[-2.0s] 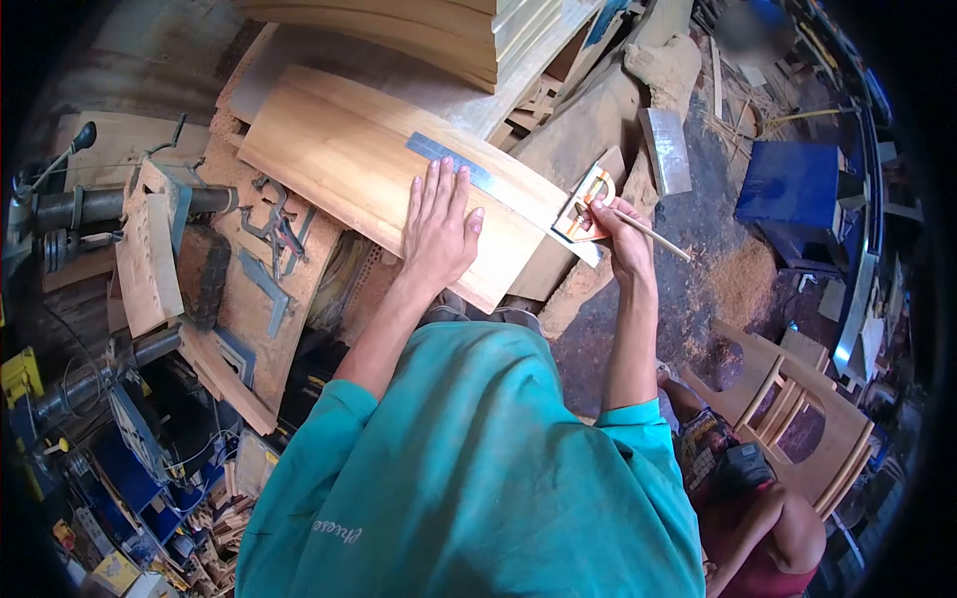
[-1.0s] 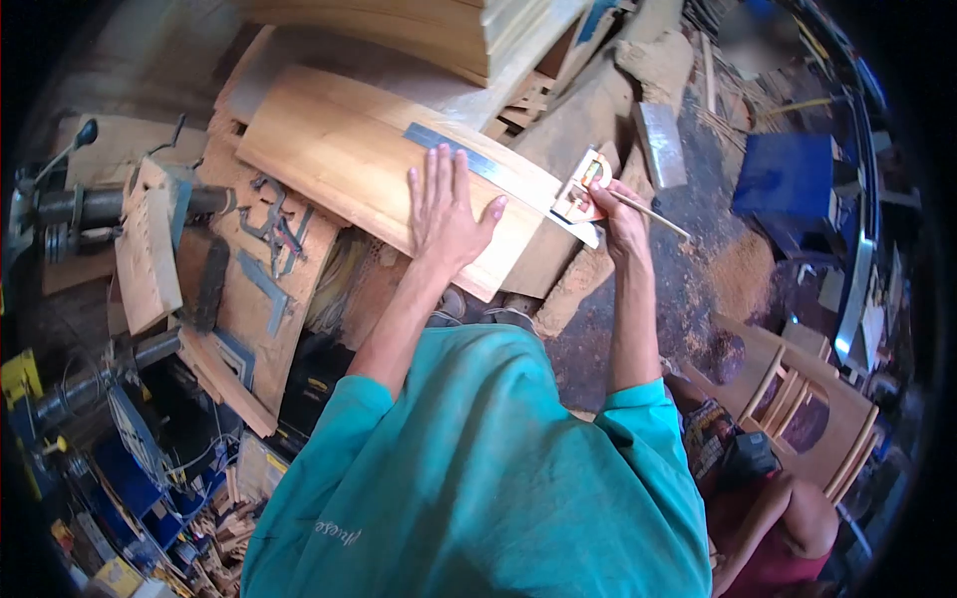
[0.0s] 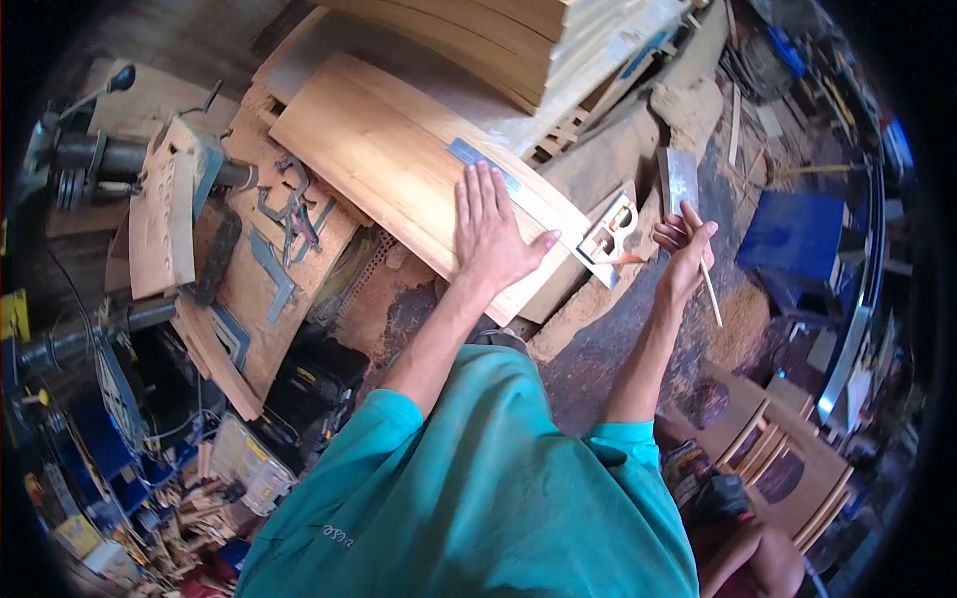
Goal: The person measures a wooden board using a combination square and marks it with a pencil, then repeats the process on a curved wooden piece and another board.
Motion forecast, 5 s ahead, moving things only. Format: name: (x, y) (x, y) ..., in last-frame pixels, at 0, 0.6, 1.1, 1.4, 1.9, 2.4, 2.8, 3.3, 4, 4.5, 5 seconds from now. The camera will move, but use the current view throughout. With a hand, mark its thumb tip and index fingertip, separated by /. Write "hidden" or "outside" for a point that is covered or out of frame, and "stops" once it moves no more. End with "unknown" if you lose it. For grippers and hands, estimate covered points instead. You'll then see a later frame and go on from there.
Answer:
combination square with orange head: (576, 242) (539, 214) hidden hidden hidden (538, 215) (538, 216) (577, 243) (672, 286) (667, 435) (616, 426)
plain wooden pencil: (707, 284) (505, 109) (489, 93) (492, 92) (492, 92) (486, 91) (482, 89) (653, 299) (643, 418) (556, 527) (514, 493)
right hand: (700, 216)/(670, 200) (451, 130)/(460, 129) (445, 135)/(455, 133) (445, 133)/(458, 131) (447, 133)/(458, 133) (444, 133)/(453, 133) (442, 134)/(452, 132) (657, 243)/(647, 248) (680, 346)/(677, 327) (609, 482)/(634, 460) (533, 429)/(550, 415)

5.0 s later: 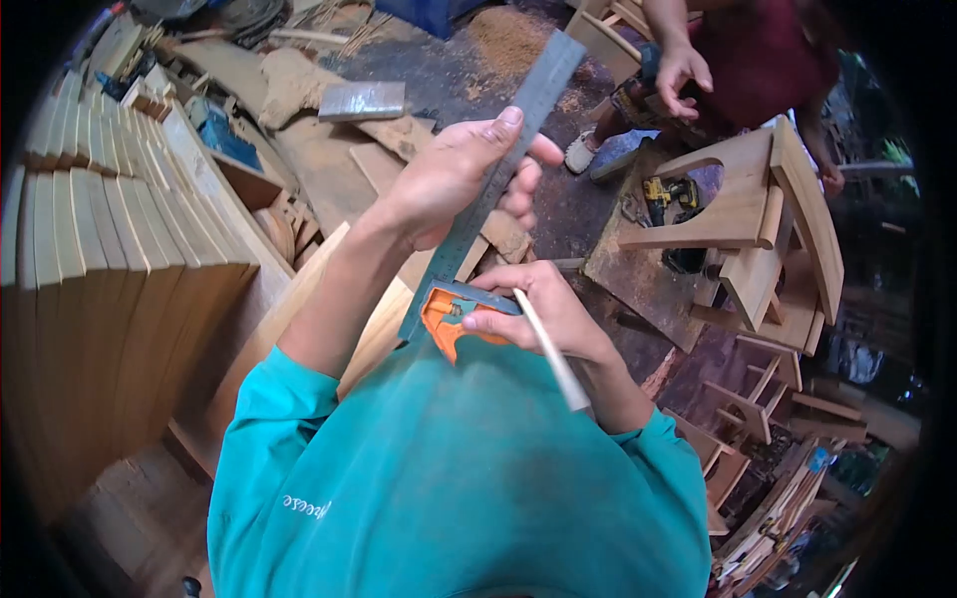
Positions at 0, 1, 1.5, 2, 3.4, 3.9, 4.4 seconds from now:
combination square with orange head: (464, 247) (475, 293) (463, 301) (464, 302) (459, 308) stops
plain wooden pencil: (549, 348) (522, 337) (518, 327) (511, 348) (489, 378) (498, 380) (479, 391)
left hand: (508, 107)/(543, 146) (429, 291)/(433, 300) (428, 298)/(431, 305) (420, 301)/(424, 311) (422, 336)/(418, 344) (413, 352)/(414, 367) (415, 347)/(414, 367)
right hand: (470, 327)/(470, 301) (437, 326)/(435, 320) (444, 330)/(429, 327) (439, 337)/(435, 332) (446, 328)/(466, 345) (451, 334)/(471, 346) (443, 344)/(463, 353)

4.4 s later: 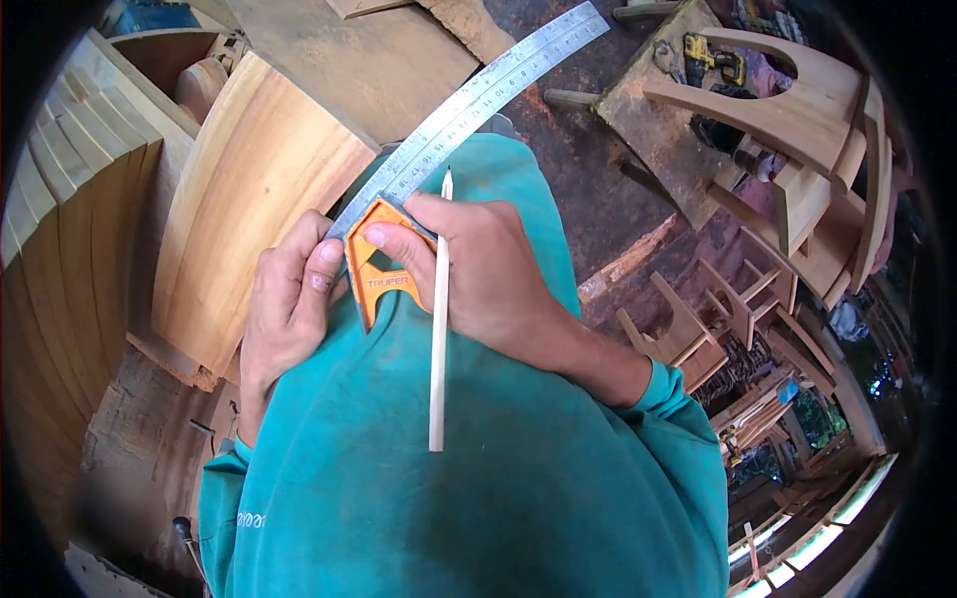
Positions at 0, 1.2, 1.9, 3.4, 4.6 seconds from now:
plain wooden pencil: (441, 309) (467, 322) (451, 320) (467, 324) (412, 249)
left hand: (335, 232)/(342, 258) (345, 251)/(357, 255) (332, 250)/(339, 265) (357, 258)/(361, 259) (383, 260)/(388, 238)
right hand: (379, 229)/(417, 240) (402, 232)/(437, 254) (391, 241)/(426, 254) (405, 252)/(438, 258) (394, 258)/(430, 204)

